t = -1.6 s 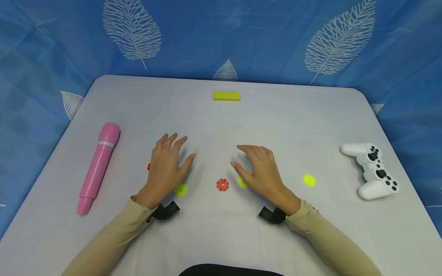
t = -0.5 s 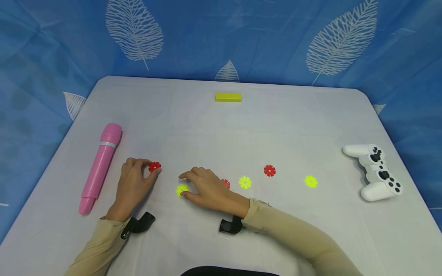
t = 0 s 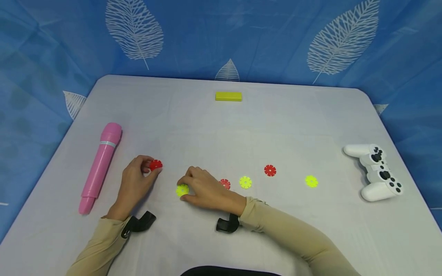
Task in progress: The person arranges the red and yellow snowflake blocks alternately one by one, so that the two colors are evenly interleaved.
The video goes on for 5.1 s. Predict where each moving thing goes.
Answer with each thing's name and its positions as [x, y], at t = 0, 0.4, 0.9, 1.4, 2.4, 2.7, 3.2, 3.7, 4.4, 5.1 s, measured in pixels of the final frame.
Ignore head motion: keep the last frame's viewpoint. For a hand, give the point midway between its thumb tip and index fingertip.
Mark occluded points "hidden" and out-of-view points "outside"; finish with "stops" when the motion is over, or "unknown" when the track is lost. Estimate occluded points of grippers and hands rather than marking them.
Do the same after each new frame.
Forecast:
red snowflake block: [156, 165] [158, 166] [157, 164] [175, 142] [203, 134] stops
left hand: [156, 165] [163, 166] [163, 166] [181, 143] [208, 134] stops

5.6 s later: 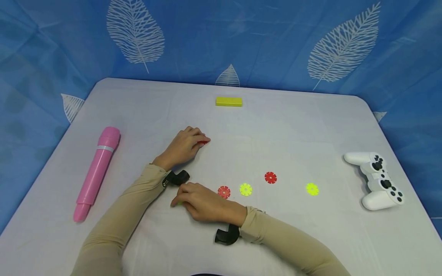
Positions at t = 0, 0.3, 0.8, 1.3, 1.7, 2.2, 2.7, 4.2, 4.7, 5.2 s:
yellow snowflake block: [181, 203] [181, 204] [191, 186] [207, 158] [214, 143] [213, 137] [214, 138] [213, 143] stops
right hand: [177, 205] [179, 206] [186, 190] [204, 159] [212, 143] [213, 136] [213, 137] [213, 143] [215, 147] [216, 158]

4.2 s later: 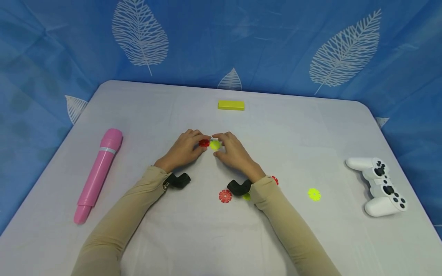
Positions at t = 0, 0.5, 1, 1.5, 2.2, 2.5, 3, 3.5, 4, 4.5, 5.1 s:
left hand: [209, 143] [210, 144] [216, 146] [219, 148] stops
right hand: [215, 145] [216, 150] [218, 160] [220, 187] [226, 208] [223, 199] [223, 198] [225, 199] [225, 200] [223, 203] [221, 207]

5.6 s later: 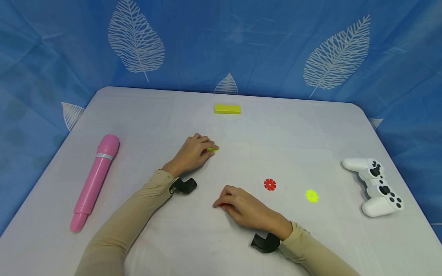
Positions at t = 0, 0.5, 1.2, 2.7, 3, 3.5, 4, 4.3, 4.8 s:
red snowflake block: [225, 205] [226, 202] [232, 183] [223, 146] [223, 147] [223, 148] stops
right hand: [219, 209] [220, 208] [230, 184] [223, 144] [223, 146] [222, 148] [222, 148] [224, 147] [226, 162]

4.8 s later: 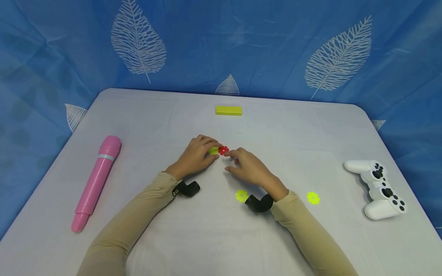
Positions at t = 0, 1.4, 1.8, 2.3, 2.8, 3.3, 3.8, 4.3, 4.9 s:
yellow snowflake block: [242, 195] [242, 195] [242, 195] [241, 196] [239, 199] [239, 201] [239, 202] [239, 198] [242, 173]
right hand: [227, 163] [238, 197] [241, 197] [241, 198] [235, 202] [235, 205] [234, 207] [235, 198] [238, 171]

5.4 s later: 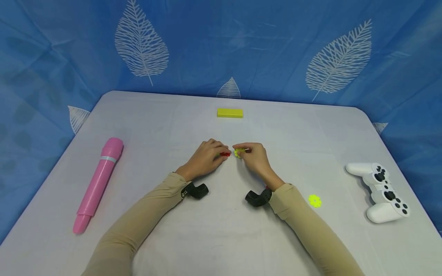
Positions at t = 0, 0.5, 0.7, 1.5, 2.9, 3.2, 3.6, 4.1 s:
left hand: [230, 155] [230, 155] [230, 155] [231, 154] [231, 153] [235, 154] [242, 155] [242, 156]
right hand: [237, 149] [235, 146] [234, 147] [236, 149] [242, 157] [253, 170] [266, 181] [273, 188]

